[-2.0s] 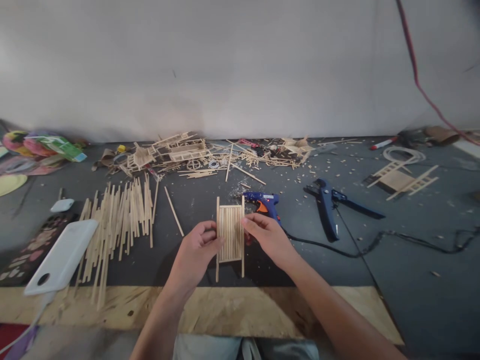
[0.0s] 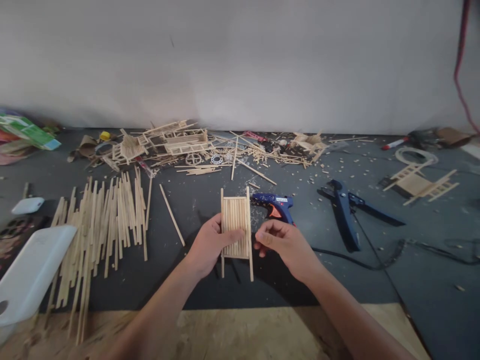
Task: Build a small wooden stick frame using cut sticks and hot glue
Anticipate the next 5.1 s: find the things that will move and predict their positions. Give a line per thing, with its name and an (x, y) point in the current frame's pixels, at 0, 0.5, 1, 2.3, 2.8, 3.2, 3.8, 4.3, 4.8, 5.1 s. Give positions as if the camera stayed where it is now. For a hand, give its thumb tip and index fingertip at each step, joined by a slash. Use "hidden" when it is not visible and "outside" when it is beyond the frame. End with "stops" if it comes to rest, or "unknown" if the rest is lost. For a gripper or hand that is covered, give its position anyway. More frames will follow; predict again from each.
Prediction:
slatted wooden stick panel: (235, 227) (237, 234) (236, 230) (226, 216) (226, 216) (212, 229) (212, 221) (224, 227) (235, 233) (235, 232)
long wooden stick: (250, 233) (251, 239) (250, 235) (239, 220) (239, 220) (213, 230) (198, 229) (210, 233) (218, 232) (220, 233)
left hand: (245, 232)/(244, 220) (250, 240)/(246, 227) (248, 235)/(244, 222) (225, 213)/(230, 207) (228, 219)/(229, 206) (212, 207)/(226, 205) (206, 201)/(234, 200) (230, 216)/(241, 214) (227, 215)/(234, 202) (226, 215)/(230, 202)
right hand: (256, 234)/(259, 238) (253, 237)/(254, 239) (255, 231)/(252, 231) (320, 204)/(314, 207) (287, 217)/(288, 224) (285, 208)/(283, 208) (231, 202)/(228, 206) (235, 202)/(231, 207) (230, 209)/(227, 210) (229, 207)/(228, 211)

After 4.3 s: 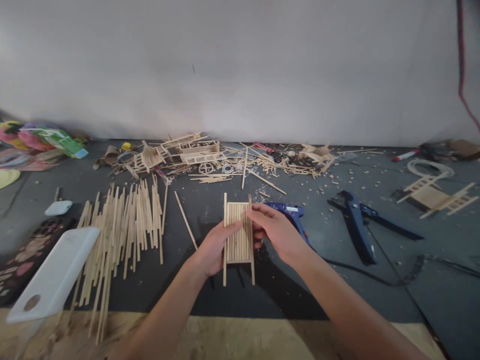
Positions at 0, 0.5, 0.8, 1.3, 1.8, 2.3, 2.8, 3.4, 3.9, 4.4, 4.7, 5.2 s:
slatted wooden stick panel: (239, 233) (249, 239) (248, 238) (260, 250) (263, 258) (264, 258) (264, 254) (265, 253) (265, 253) (263, 253) (261, 259) (274, 268)
long wooden stick: (225, 238) (232, 238) (234, 239) (246, 254) (250, 261) (249, 261) (250, 256) (246, 255) (241, 253) (236, 249) (235, 251) (227, 255)
left hand: (243, 222)/(253, 221) (241, 221)/(247, 210) (240, 222)/(243, 209) (246, 225)/(249, 220) (252, 234)/(255, 227) (252, 234)/(255, 227) (254, 242)/(251, 233) (254, 239)/(251, 235) (252, 237)/(252, 233) (247, 235)/(253, 230) (241, 233)/(243, 229) (254, 240)/(248, 239)
right hand: (250, 210)/(244, 214) (245, 216)/(241, 217) (244, 213)/(242, 218) (251, 226)/(251, 229) (255, 231)/(254, 234) (254, 231)/(257, 235) (256, 228)/(258, 232) (255, 229)/(257, 232) (255, 228)/(258, 231) (254, 229)/(258, 233) (255, 232)/(260, 231) (249, 249)/(248, 233)

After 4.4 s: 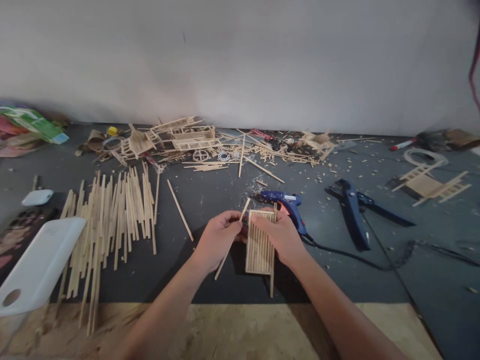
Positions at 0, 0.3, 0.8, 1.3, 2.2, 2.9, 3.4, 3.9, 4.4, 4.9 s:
slatted wooden stick panel: (261, 242) (259, 248) (272, 257) (284, 203) (255, 233) (243, 211) stops
long wooden stick: (233, 238) (232, 240) (223, 244) (217, 238) (231, 241) stops
blue hot glue gun: (287, 202) (287, 202) (287, 202) (287, 202) (287, 202) (299, 195) (303, 201) (304, 207) stops
left hand: (245, 223)/(251, 219) (238, 222)/(240, 217) (252, 228)/(245, 228) (230, 205)/(228, 212) (249, 233)/(247, 226) (240, 216)/(237, 206) (239, 213)/(237, 206) stops
right hand: (252, 217)/(256, 222) (253, 221)/(258, 220) (247, 238)/(246, 221) (291, 215)/(283, 204) (279, 172)/(271, 176) (296, 207)/(291, 204) (288, 215)/(284, 211) (283, 217)/(287, 221) stops

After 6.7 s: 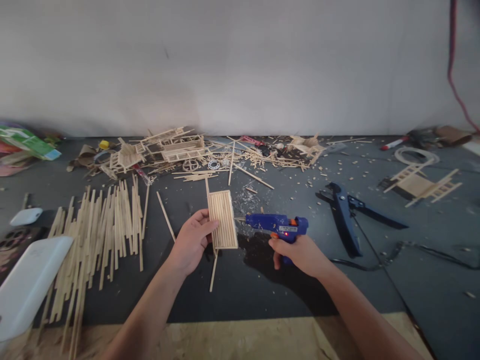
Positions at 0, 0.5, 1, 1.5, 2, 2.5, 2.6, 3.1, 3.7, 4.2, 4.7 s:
slatted wooden stick panel: (223, 220) (220, 218) (218, 216) (215, 214) (215, 215) (217, 216) (216, 215) (213, 213) (228, 231) (226, 230) (223, 227)
blue hot glue gun: (279, 225) (278, 229) (277, 231) (276, 233) (279, 231) (277, 232) (277, 232) (277, 235) (291, 222) (288, 223) (284, 227)
left hand: (219, 219)/(218, 214) (216, 218)/(215, 213) (214, 217)/(212, 211) (211, 216)/(210, 211) (211, 217)/(210, 212) (212, 217)/(211, 212) (212, 217)/(211, 212) (209, 215)/(210, 210) (224, 230)/(224, 223) (222, 230)/(222, 223) (219, 226)/(218, 219)
right hand: (268, 242)/(274, 245) (269, 246)/(274, 249) (270, 249)/(274, 251) (271, 252)/(274, 258) (267, 248)/(273, 254) (266, 247)/(272, 252) (267, 247)/(274, 253) (268, 251)/(275, 257) (271, 236)/(278, 239) (270, 239)/(278, 243) (270, 243)/(277, 249)

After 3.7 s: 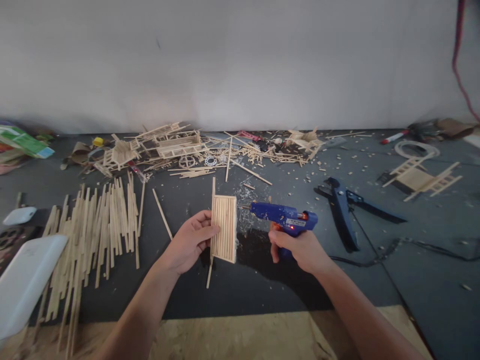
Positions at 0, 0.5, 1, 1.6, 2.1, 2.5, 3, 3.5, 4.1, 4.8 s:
slatted wooden stick panel: (224, 228) (223, 227) (219, 224) (218, 220) (212, 214) (189, 204) (178, 198) (194, 199) (204, 208) (208, 214)
long wooden stick: (212, 252) (212, 252) (212, 252) (212, 252) (212, 252) (212, 252) (212, 252) (220, 260) (254, 209) (270, 211)
blue hot glue gun: (287, 218) (285, 219) (281, 223) (278, 226) (276, 234) (283, 210) (279, 204) stops
left hand: (220, 227)/(220, 220) (218, 227)/(218, 220) (215, 223)/(214, 216) (212, 220)/(212, 215) (207, 217)/(207, 210) (188, 207)/(186, 200) (175, 201)/(174, 196) (192, 206)/(191, 196) (201, 212)/(201, 201) (204, 215)/(204, 209)
right hand: (268, 232)/(275, 235) (266, 235)/(274, 239) (267, 240)/(274, 245) (265, 244)/(272, 247) (267, 252)/(278, 259) (283, 219)/(276, 220) (215, 281)/(201, 280) (222, 285)/(213, 294) (253, 209)/(251, 204) (276, 208)/(272, 207)

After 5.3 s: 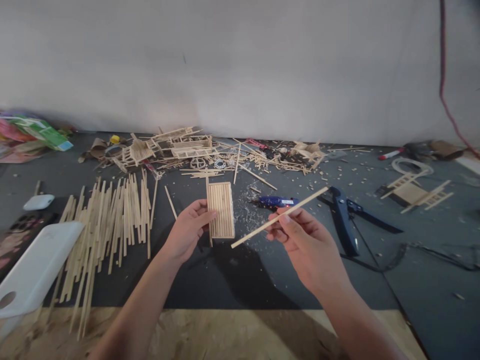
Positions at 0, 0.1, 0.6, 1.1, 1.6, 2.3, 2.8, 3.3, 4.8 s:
slatted wooden stick panel: (221, 210) (221, 210) (222, 211) (233, 223) (237, 226) stops
long wooden stick: (280, 217) (280, 219) (266, 225) (254, 229) (262, 220) (260, 223) (260, 225) (260, 224) (256, 225)
left hand: (217, 210)/(217, 205) (217, 211)/(216, 205) (218, 212)/(218, 206) (230, 223)/(230, 217) (235, 226)/(233, 219) stops
right hand: (284, 217)/(280, 214) (283, 219)/(280, 215) (265, 227)/(257, 220) (256, 227)/(252, 222) (265, 218)/(262, 212) (259, 220)/(260, 220) (258, 221)/(260, 220) (257, 221)/(261, 221) (255, 222)/(257, 220)

